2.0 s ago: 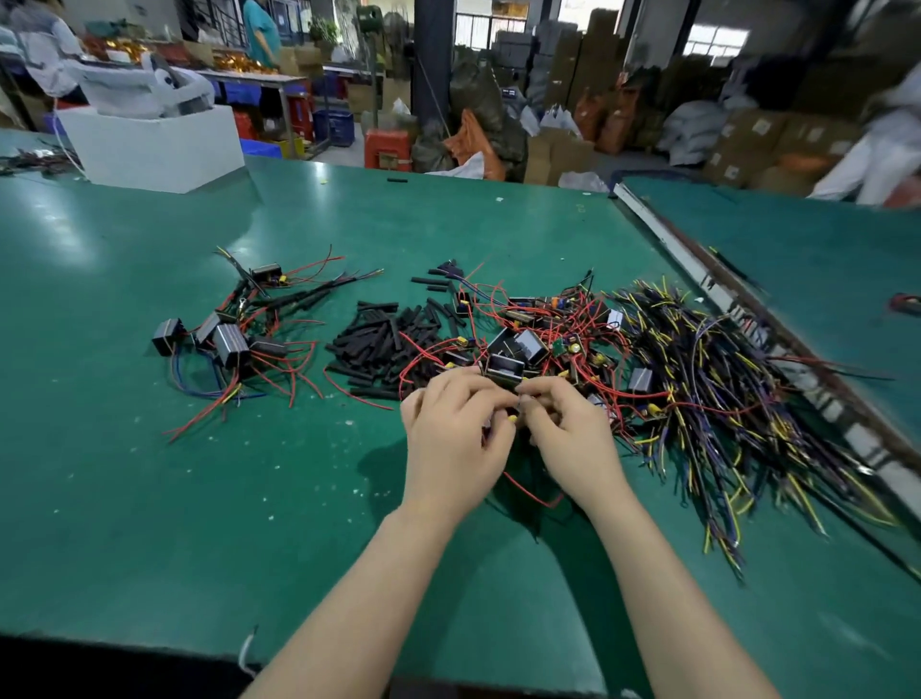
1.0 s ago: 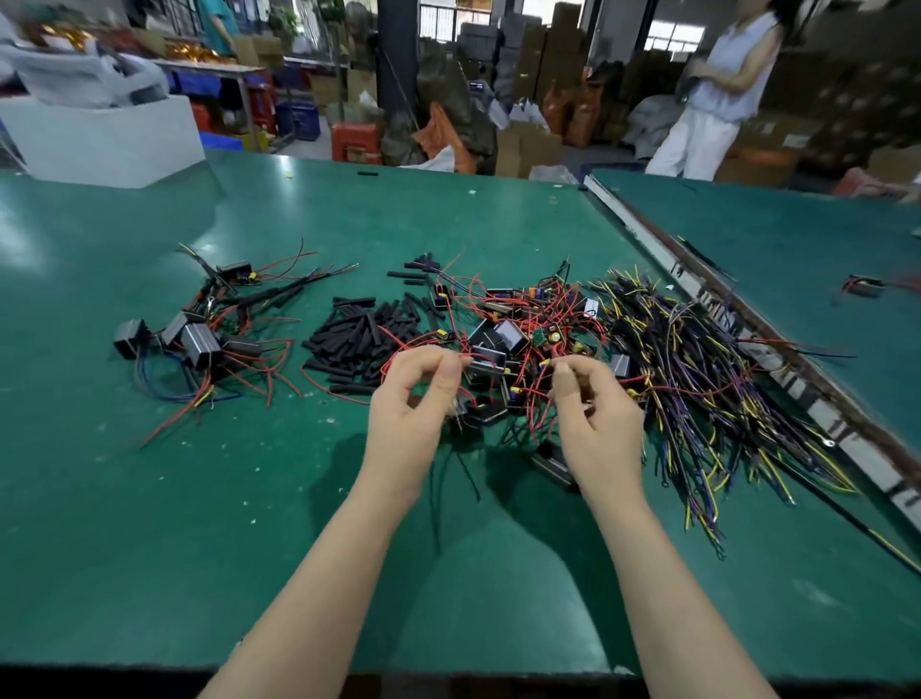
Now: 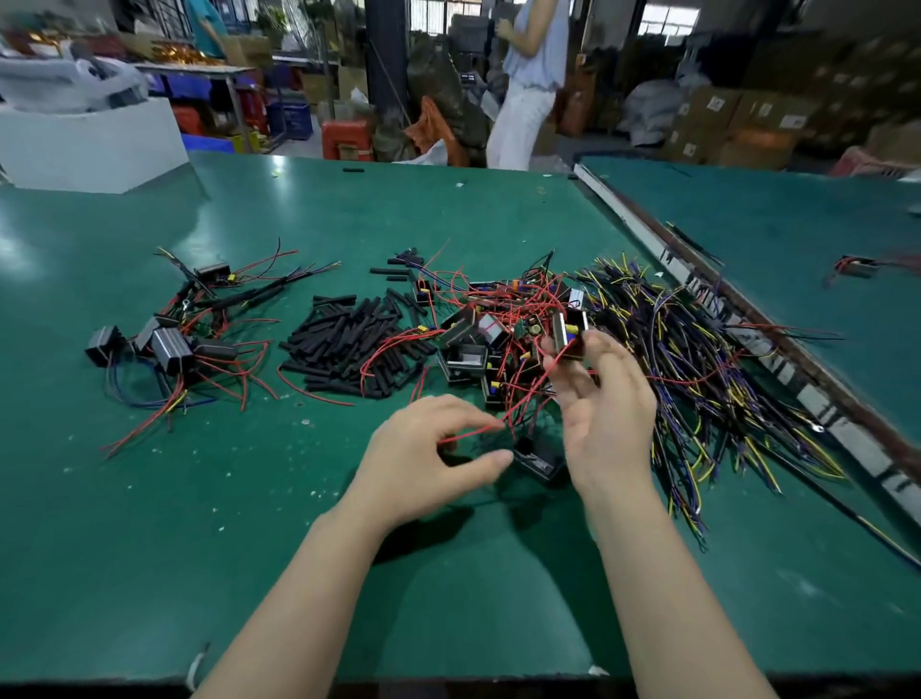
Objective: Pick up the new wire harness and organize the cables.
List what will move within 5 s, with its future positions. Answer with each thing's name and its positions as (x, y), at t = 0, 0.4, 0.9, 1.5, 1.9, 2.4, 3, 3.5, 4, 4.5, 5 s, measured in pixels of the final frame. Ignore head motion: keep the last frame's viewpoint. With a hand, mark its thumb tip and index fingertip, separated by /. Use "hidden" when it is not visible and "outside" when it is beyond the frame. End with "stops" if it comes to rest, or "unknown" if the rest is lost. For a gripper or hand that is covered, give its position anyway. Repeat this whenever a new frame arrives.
wire harness with small metal modules and red and black leads: (568, 336) (636, 396) (563, 386) (459, 470) (466, 436) (495, 374) (426, 473) (453, 515) (393, 469) (403, 478) (416, 486)
black heat shrink tube: hidden hidden hidden hidden hidden hidden hidden (382, 412) (418, 367) (457, 319) (478, 332)
left hand: (510, 455)/(503, 431) (463, 406)/(467, 411) (451, 389)/(474, 400) (460, 380)/(487, 398) (447, 375)/(467, 362) (379, 345)/(377, 323) (412, 362)/(427, 357) (476, 394)/(495, 418) (387, 353)/(405, 355) (410, 354)/(432, 360) (438, 368)/(449, 378)
right hand: (582, 346)/(583, 341) (640, 342)/(651, 347) (540, 356)/(537, 357) (495, 371)/(494, 365) (519, 352)/(520, 356) (620, 326)/(599, 318) (502, 365)/(502, 370) (478, 383)/(474, 381) (418, 399)/(396, 410) (454, 328)/(461, 328) (492, 318)/(500, 291)

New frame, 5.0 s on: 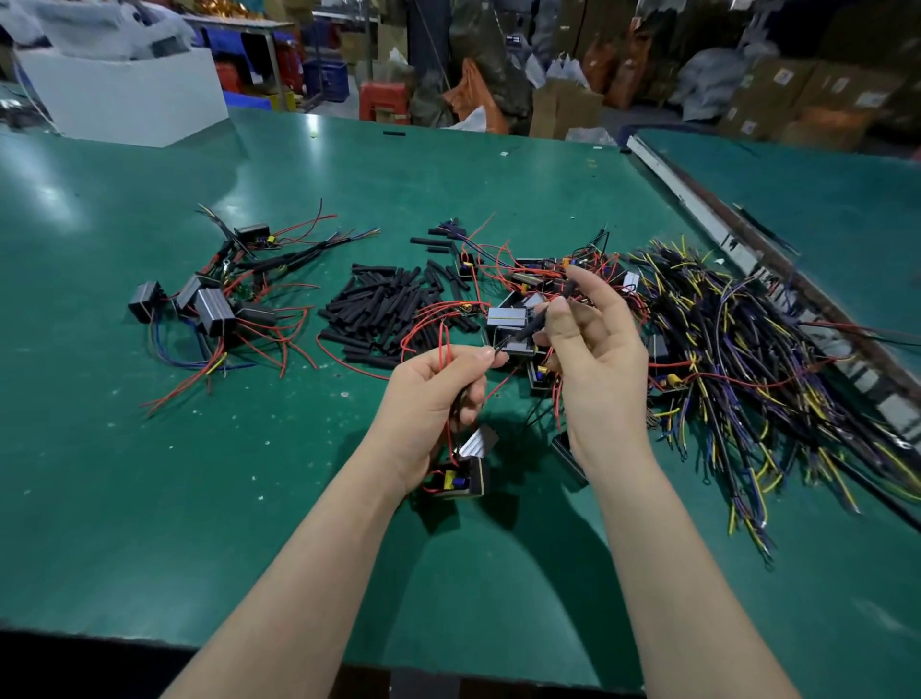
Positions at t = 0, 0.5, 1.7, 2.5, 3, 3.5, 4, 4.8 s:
wire harness with small metal modules and red and black leads: (458, 476) (456, 476) (464, 479) (467, 481) (474, 485) (474, 475) (470, 471) (494, 440)
black heat shrink tube: (544, 316) (539, 316) (502, 348) (481, 357) (524, 358) (526, 359) (513, 366) (505, 396)
left hand: (489, 352)/(500, 363) (490, 355)/(501, 366) (471, 333)/(483, 387) (459, 327)/(475, 379) (498, 397)/(504, 416) (514, 394)/(515, 414) (517, 402)/(484, 356) (515, 406)/(515, 392)
right hand: (553, 301)/(566, 271) (549, 299)/(556, 272) (517, 328)/(523, 314) (496, 332)/(483, 329) (550, 319)/(543, 329) (547, 314)/(547, 323) (535, 320)/(530, 332) (555, 318)/(566, 314)

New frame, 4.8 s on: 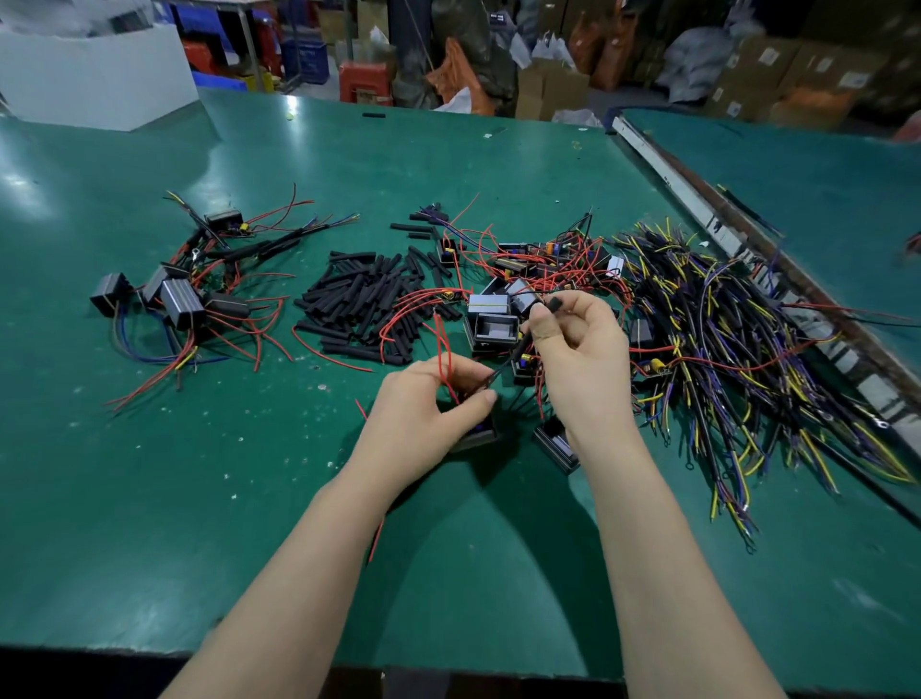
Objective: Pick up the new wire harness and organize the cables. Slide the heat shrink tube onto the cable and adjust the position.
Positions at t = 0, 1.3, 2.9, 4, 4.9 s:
black heat shrink tube: (484, 386) (512, 349) hidden (494, 384) (494, 384)
black heat shrink tube: hidden hidden hidden (527, 287) (485, 315)
left hand: (496, 395)/(495, 381) (489, 375)/(492, 378) (473, 367)/(471, 372) (476, 355)/(498, 335) (478, 356)/(483, 342)
right hand: (535, 304)/(546, 300) (540, 294)/(535, 306) (352, 308)/(351, 313) (545, 269)/(560, 253) (486, 298)/(505, 281)

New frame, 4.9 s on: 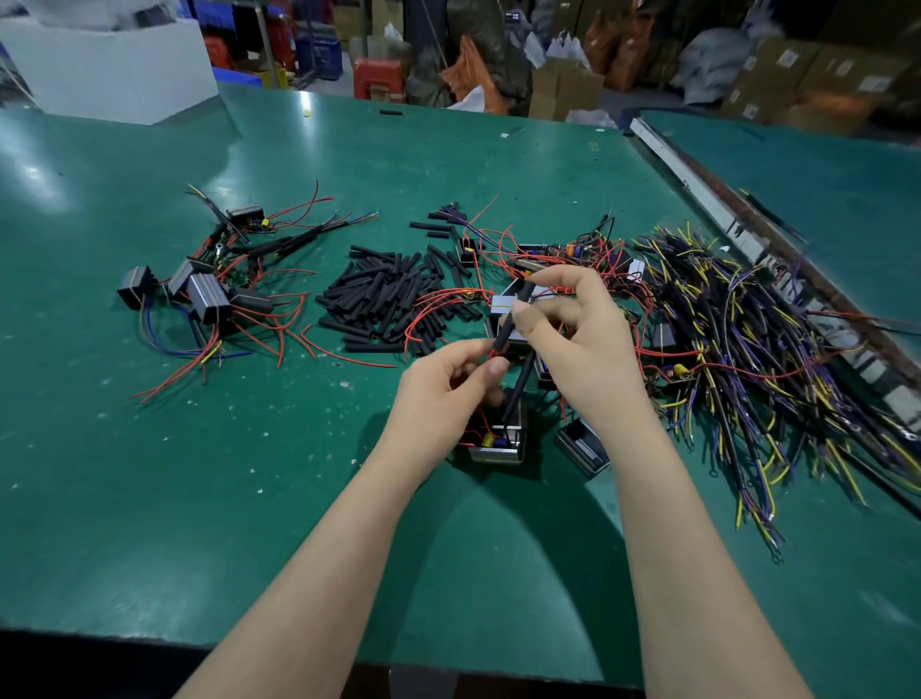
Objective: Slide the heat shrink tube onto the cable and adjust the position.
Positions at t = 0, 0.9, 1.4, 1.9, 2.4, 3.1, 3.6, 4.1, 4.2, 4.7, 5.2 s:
wire harness with small metal modules and red and black leads: (497, 442) (493, 433) (494, 434) (499, 409) (492, 405) (500, 424) (512, 427) (537, 466) (532, 465) (522, 464) (518, 462)
black heat shrink tube: (518, 386) (516, 387) (511, 393) (526, 373) (521, 367) (515, 359) (533, 374) hidden hidden hidden hidden
black heat shrink tube: (512, 317) (511, 329) (496, 357) (516, 347) (487, 358) (502, 359) (520, 373) (551, 401) (546, 394) (530, 385) (523, 383)
left hand: (503, 357)/(508, 344) (506, 382)/(501, 323) (505, 382)/(505, 335) (504, 366)/(506, 383) (507, 358)/(499, 377) (508, 363)/(517, 382) (525, 382)/(527, 397) (558, 411)/(555, 431) (552, 406)/(553, 428) (536, 390)/(553, 407) (529, 385)/(548, 402)
right hand: (514, 300)/(534, 283) (510, 318)/(522, 295) (490, 328)/(491, 318) (533, 293)/(524, 290) (500, 307)/(493, 301) (544, 294)/(547, 274) (581, 306)/(587, 297) (796, 388)/(778, 362) (822, 401)/(796, 369) (779, 417)/(803, 400) (785, 399)/(786, 426)

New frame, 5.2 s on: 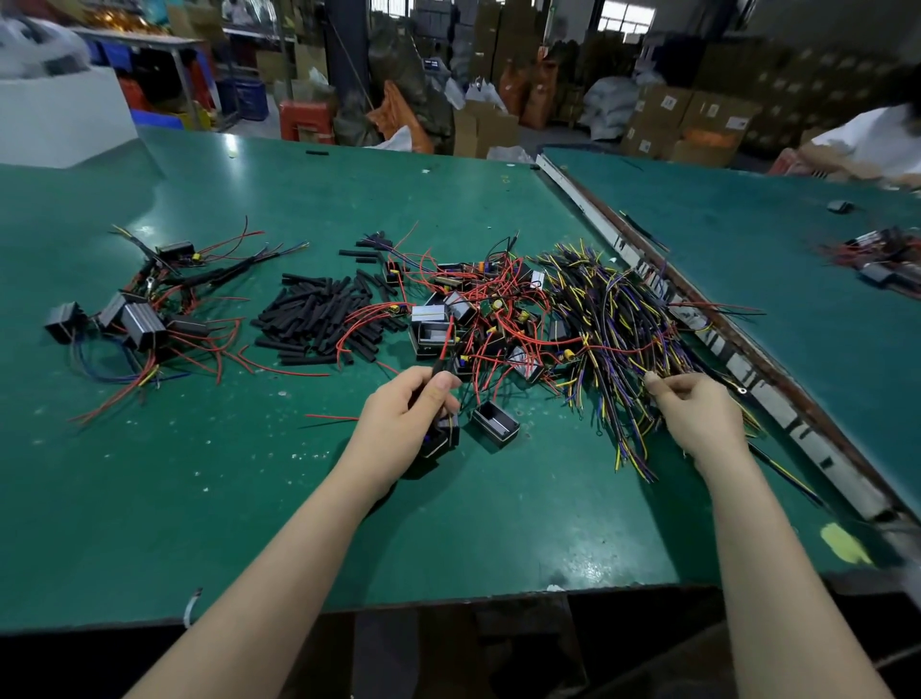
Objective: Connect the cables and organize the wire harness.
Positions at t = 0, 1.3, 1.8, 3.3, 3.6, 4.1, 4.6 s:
wire harness with small metal modules and red and black leads: (439, 437) (436, 435) (432, 439) (415, 441) (416, 447) (413, 455) (414, 456)
black heat shrink tube: hidden (449, 365) hidden (423, 367) (441, 379) (428, 380) (415, 380)
black heat shrink tube: (437, 370) (434, 366) (439, 374) (411, 366) (429, 378) (416, 381) (403, 385)
black-sleeved cable with yellow and purple wires: (665, 378) (562, 368) (534, 323) (533, 336) (532, 356) (619, 344) (550, 346)
left hand: (443, 372)/(459, 384) (443, 372)/(455, 381) (456, 379)/(456, 394) (435, 373)/(440, 379) (453, 390)/(463, 394) (457, 376)/(456, 391) (450, 376)/(462, 384)
right hand: (648, 368)/(654, 391) (531, 366)/(527, 368) (501, 335)/(504, 329) (519, 345)/(519, 345) (536, 359)/(540, 322) (611, 326)/(574, 326) (522, 339)/(497, 348)

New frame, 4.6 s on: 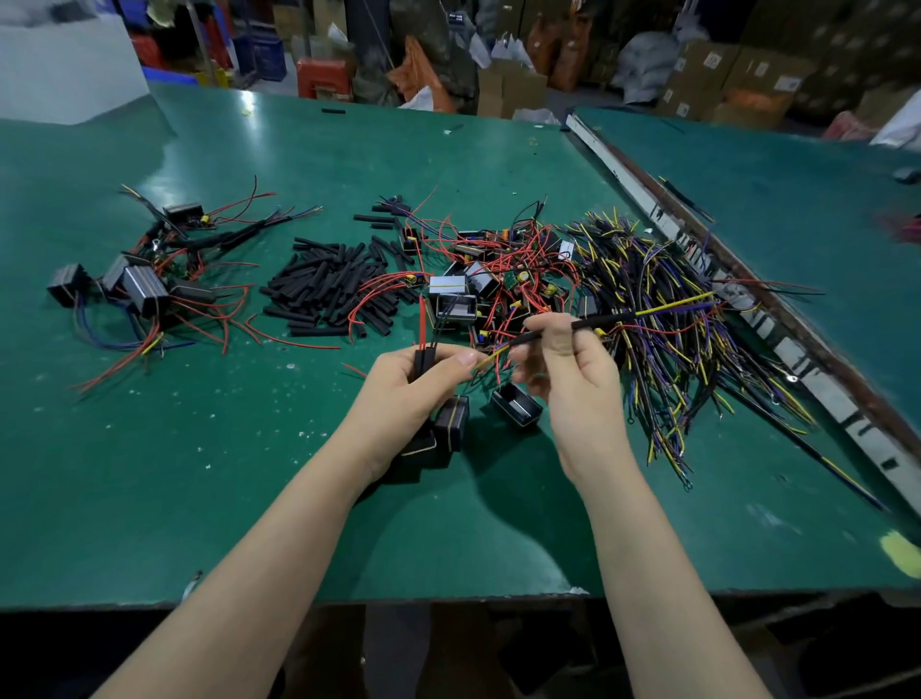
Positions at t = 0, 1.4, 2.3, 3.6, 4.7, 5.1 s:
black-sleeved cable with yellow and purple wires: (583, 324) (553, 334) (576, 331) (594, 325) stops
left hand: (469, 354)/(482, 362) (466, 352)/(467, 369) (507, 343)/(524, 358) (479, 342)/(498, 365) (490, 338)/(497, 345) (492, 340)/(487, 350)
right hand: (551, 314)/(523, 324) (479, 360)/(501, 350) (501, 350)/(528, 326) (517, 338)/(544, 307) (512, 334)/(545, 310) (509, 336)/(540, 313)

